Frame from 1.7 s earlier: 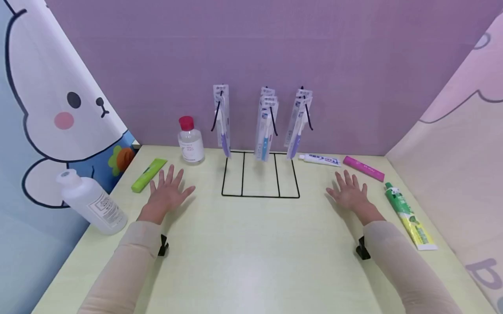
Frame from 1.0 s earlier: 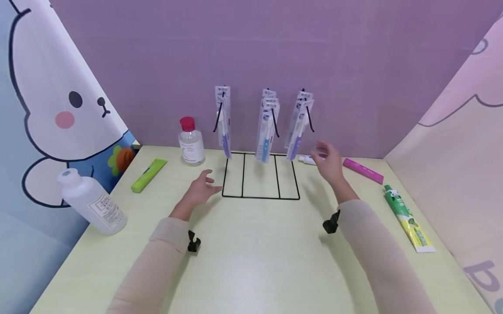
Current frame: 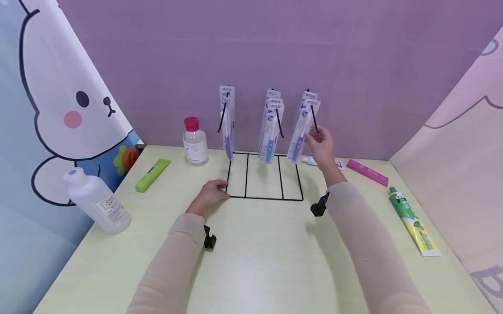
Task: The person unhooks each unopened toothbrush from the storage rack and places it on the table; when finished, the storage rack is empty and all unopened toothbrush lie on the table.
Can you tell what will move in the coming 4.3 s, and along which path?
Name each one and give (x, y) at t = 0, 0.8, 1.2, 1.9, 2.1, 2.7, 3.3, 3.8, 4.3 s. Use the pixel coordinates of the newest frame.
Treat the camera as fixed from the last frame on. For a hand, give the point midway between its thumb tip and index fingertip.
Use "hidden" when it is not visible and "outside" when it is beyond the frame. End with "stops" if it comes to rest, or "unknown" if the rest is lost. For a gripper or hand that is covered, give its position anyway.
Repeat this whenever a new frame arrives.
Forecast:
packaged purple toothbrush: (303, 132) (324, 176) (322, 198) stops
packaged purple toothbrush: (300, 120) (300, 120) (300, 120) (300, 120) (300, 120) (300, 120) (303, 122) (318, 131) (337, 180)
right hand: (307, 131) (328, 164) (325, 185) (323, 190) (324, 190) (309, 132) (307, 120) (323, 124) (337, 165)

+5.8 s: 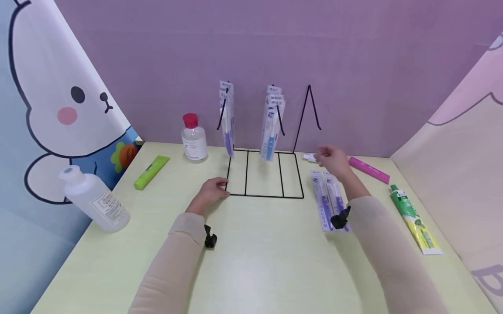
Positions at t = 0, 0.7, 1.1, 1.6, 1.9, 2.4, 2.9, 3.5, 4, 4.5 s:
packaged blue toothbrush: (273, 132) (273, 131) (271, 133) (283, 144) (290, 175) (299, 226) (301, 245) stops
right hand: (314, 152) (280, 119) (277, 118) (290, 129) (295, 152) (301, 194) (300, 214) (299, 190) (285, 132) (275, 118)

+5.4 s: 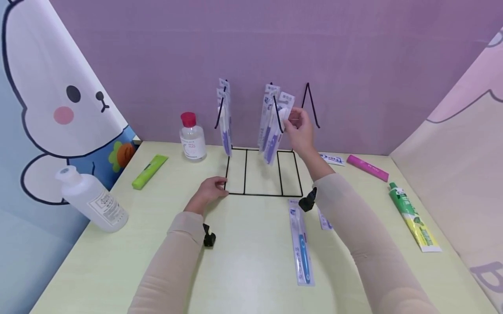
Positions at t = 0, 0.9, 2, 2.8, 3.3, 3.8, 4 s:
packaged purple toothbrush: (277, 129) (277, 214) (280, 239) stops
right hand: (285, 116) (282, 184) (284, 207) (277, 126) (274, 115) (273, 111) (272, 110)

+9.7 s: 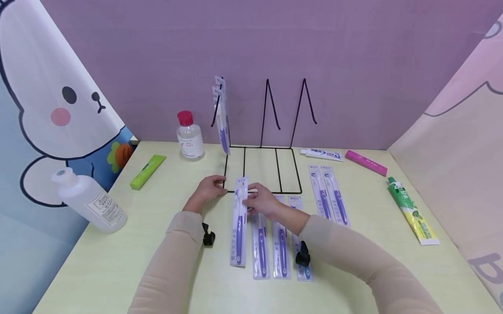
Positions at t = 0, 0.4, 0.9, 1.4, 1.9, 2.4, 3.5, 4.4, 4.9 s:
packaged purple toothbrush: (240, 222) (236, 231) (237, 235) stops
packaged purple toothbrush: (221, 120) (221, 120) (221, 120) (221, 120) (221, 120) (221, 120) (221, 121) (228, 127) (222, 153)
left hand: (224, 184) (224, 184) (224, 184) (224, 185) (224, 184) (225, 184) (215, 120) (221, 123) (214, 142)
right hand: (243, 196) (240, 205) (241, 208) (242, 208) (275, 181) (295, 182) stops

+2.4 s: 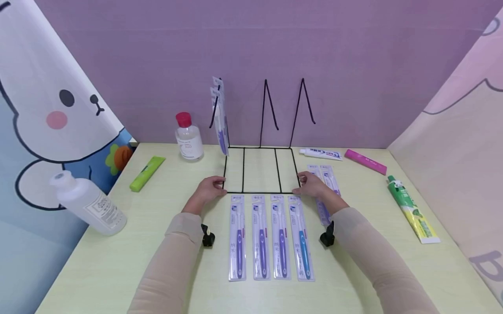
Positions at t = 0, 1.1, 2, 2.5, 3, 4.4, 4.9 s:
packaged purple toothbrush: (219, 121) (220, 122) (226, 127) (221, 154) (203, 180) (207, 196) (207, 196)
left hand: (224, 185) (213, 121) (219, 123) (212, 143) (195, 166) (211, 137) (213, 111)

